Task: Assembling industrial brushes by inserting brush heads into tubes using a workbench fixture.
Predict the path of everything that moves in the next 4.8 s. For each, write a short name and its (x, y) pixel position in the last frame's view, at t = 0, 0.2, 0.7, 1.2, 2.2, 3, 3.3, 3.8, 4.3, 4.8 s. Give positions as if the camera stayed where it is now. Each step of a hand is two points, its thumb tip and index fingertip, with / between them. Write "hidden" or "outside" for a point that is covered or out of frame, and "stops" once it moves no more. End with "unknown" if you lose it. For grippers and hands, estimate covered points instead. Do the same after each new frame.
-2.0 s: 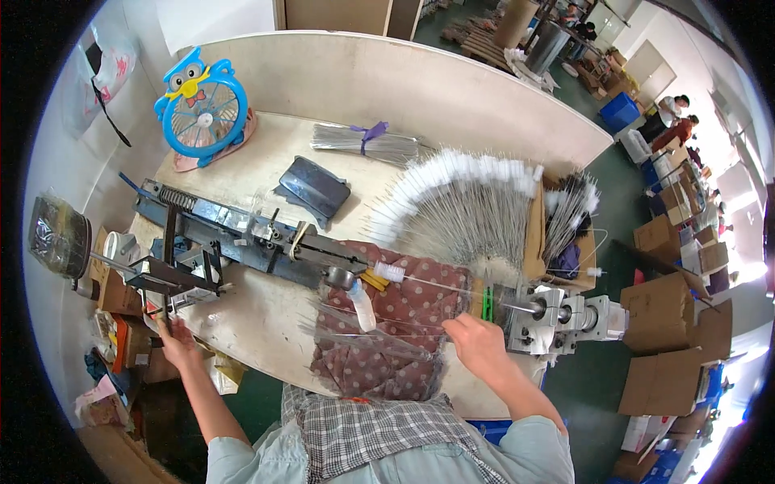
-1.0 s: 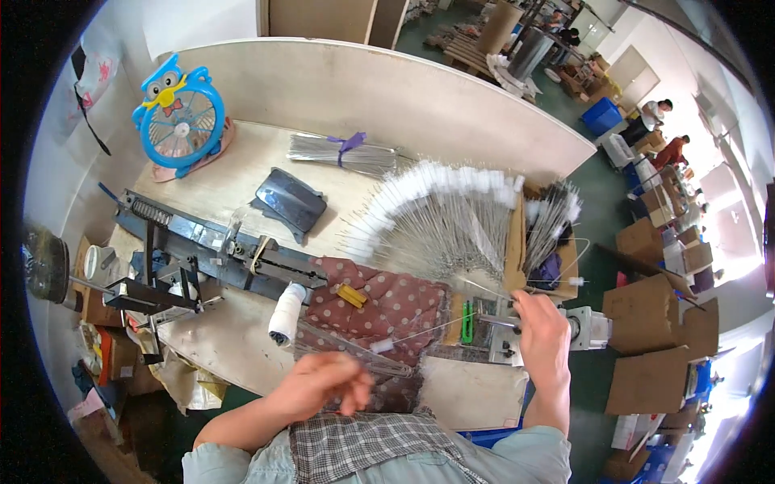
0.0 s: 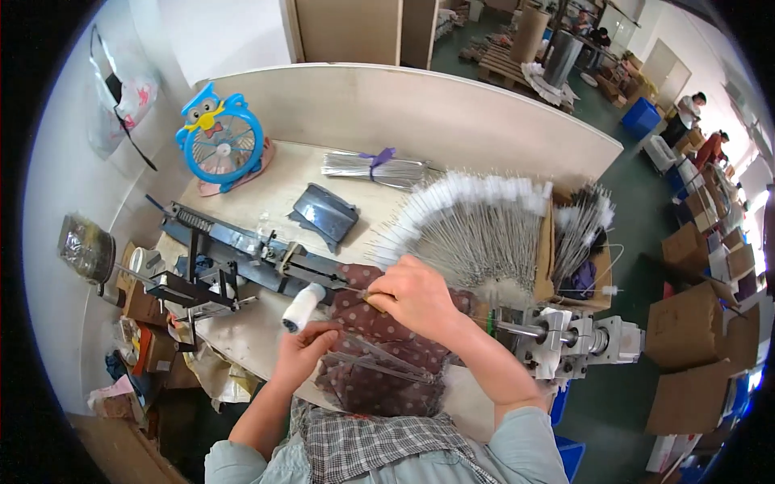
white-wrapped lever handle: (303, 307) (299, 314) (352, 325) (339, 317) (350, 322) stops
small yellow bristle clip: (377, 302) (377, 302) (377, 302) (385, 301) (404, 296) (377, 279) (376, 293) stops
tuft of white bristles: hidden hidden hidden hidden (384, 310) (364, 289) stops
left hand: (336, 339)/(339, 331) (309, 318)/(323, 323) (358, 321)/(345, 330) (358, 330)/(349, 325) (375, 319)/(382, 325) (360, 298)/(368, 301) (356, 296)/(374, 303) (346, 295)/(360, 294) (363, 298)/(363, 294) (359, 299)/(366, 294)
right hand: (374, 302)/(376, 296) (352, 295)/(355, 289) (364, 295)/(365, 288) (367, 316)/(367, 302) (415, 302)/(415, 290) (390, 284)/(391, 275) (379, 290)/(382, 284) (367, 303)/(367, 281) (385, 308)/(381, 291) (379, 309)/(376, 291)

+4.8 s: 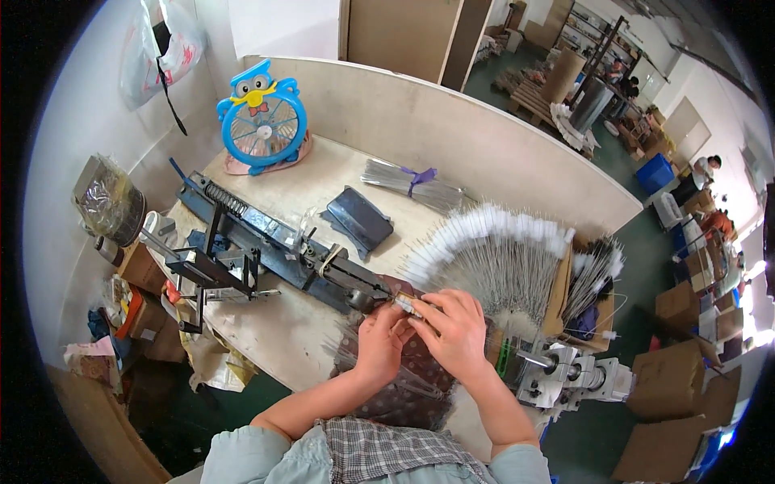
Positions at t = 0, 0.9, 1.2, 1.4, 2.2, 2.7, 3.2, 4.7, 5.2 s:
white-wrapped lever handle: (375, 328) (375, 328) (375, 328) (375, 328) (375, 328) (375, 328) (352, 315) (329, 308) (363, 314)
thin wire brush stem: hidden hidden hidden hidden hidden (391, 366) (404, 359) (442, 316) (446, 315)
left hand: (397, 308)/(404, 305) (400, 307)/(404, 307) (396, 305)/(406, 307) (376, 299)/(401, 304) (178, 301)/(187, 303) (267, 317)/(276, 313) (353, 302)/(373, 315) (374, 350)/(382, 335) (344, 300)/(361, 311)
right hand: (417, 322)/(419, 304) (415, 315)/(421, 297) (429, 325)/(434, 312) (438, 327)/(441, 319) (420, 384)/(425, 381) (432, 386)/(436, 385) (451, 390)/(446, 378) (475, 335)/(474, 330) (398, 300)/(400, 296)

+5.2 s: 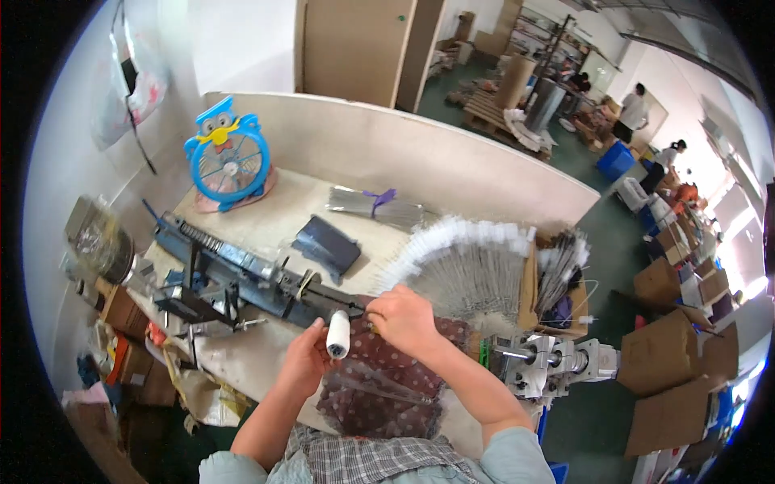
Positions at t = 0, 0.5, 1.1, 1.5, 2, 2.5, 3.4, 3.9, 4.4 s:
white-wrapped lever handle: (339, 334) (358, 350) (352, 346) (352, 346) (352, 346) (352, 346) (352, 346) hidden hidden
small yellow bristle clip: hidden hidden (371, 336) (372, 343) (399, 327) (407, 327) (423, 330) (417, 341) (384, 316)
tuft of white bristles: hidden hidden hidden hidden hidden hidden (397, 326) (378, 321) (376, 318)
left hand: (319, 323)/(337, 332) (356, 342)/(355, 344) (295, 339)/(291, 334) (233, 325)/(241, 330) (271, 336)/(276, 341) (230, 321)/(240, 330) (388, 334)/(392, 340) (380, 326)/(385, 330) (373, 324)/(379, 330)
right hand: (370, 317)/(371, 313) (376, 323)/(376, 315) (374, 343)/(373, 329) (377, 350)/(380, 340) (414, 335)/(411, 323) (418, 334)/(415, 320) (436, 334)/(432, 322) (432, 340)/(431, 330) (390, 320)/(391, 313)

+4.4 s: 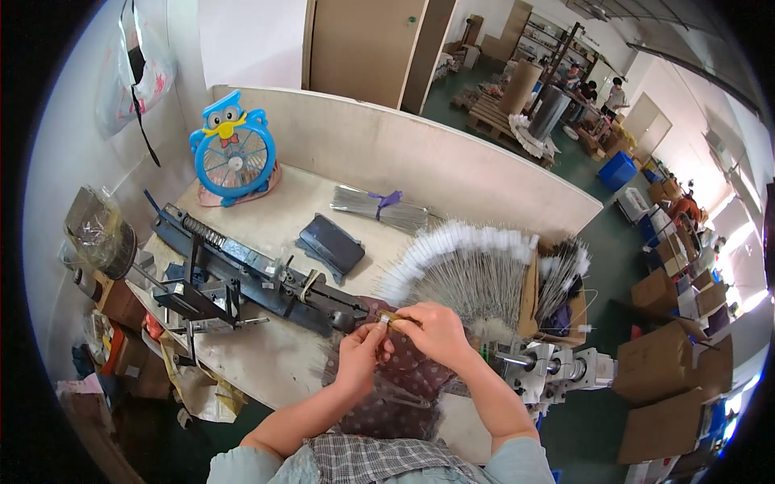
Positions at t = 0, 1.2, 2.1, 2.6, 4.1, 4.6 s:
small yellow bristle clip: (392, 317) (390, 319) (387, 317) (385, 317) (388, 332) (388, 332)
left hand: (380, 325)/(386, 331) (386, 325)/(388, 322) (380, 325)/(383, 322) (375, 322)/(384, 320) (153, 328)/(161, 335) (277, 345)/(289, 346)
right hand: (398, 322)/(399, 315) (403, 332)/(400, 315) (399, 333)/(401, 319) (392, 333)/(393, 315) (411, 394)/(415, 390) (414, 402)/(419, 398)

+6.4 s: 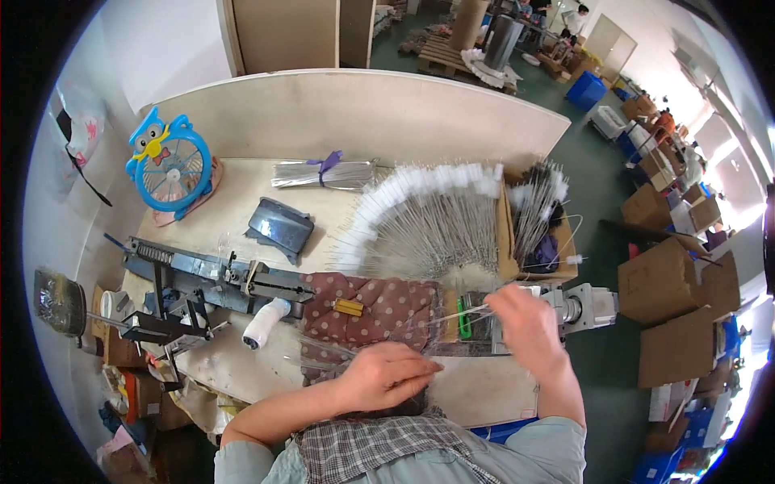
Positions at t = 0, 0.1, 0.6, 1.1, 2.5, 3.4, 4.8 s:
white-wrapped lever handle: (265, 323) (265, 323) (265, 323) (265, 323) (328, 337) (315, 332) (315, 332)
small yellow bristle clip: (348, 307) (348, 307) (348, 307) (348, 307) hidden (343, 306) (391, 306)
thin wire brush stem: (458, 313) (404, 310) (408, 305) (364, 315) (394, 304) stops
left hand: (420, 374)/(435, 359) (431, 376)/(442, 361) (443, 312)/(442, 307) (400, 311)/(402, 317) (328, 325)/(325, 337) (207, 332)/(221, 336) (365, 309)/(371, 313)
right hand: (497, 320)/(491, 311) (508, 293)/(503, 285) (472, 300)/(468, 295) (421, 319)/(419, 309) (327, 305)/(327, 295) (352, 308)/(344, 292) (400, 308)/(392, 297)

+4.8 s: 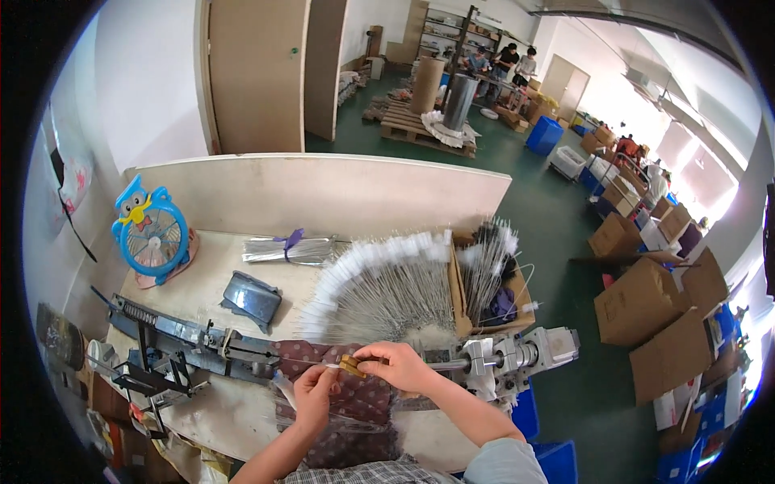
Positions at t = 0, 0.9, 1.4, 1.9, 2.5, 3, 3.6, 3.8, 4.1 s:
small yellow bristle clip: (352, 365) (307, 355) stops
tuft of white bristles: (332, 367) (305, 358) (300, 359) (300, 359) (302, 360) stops
left hand: (332, 369)/(338, 373) (302, 365)/(313, 369) (279, 362)/(303, 360) (299, 364)/(306, 362) (304, 365)/(308, 361) (298, 365)/(307, 361) (305, 365)/(308, 359) (304, 365)/(308, 359) (287, 363)/(305, 358)
right hand: (362, 367)/(355, 358) (315, 357)/(315, 350) (305, 365)/(305, 351) (316, 368)/(307, 355) (321, 370)/(311, 356) (316, 368)/(310, 350) (322, 370)/(316, 356) stops

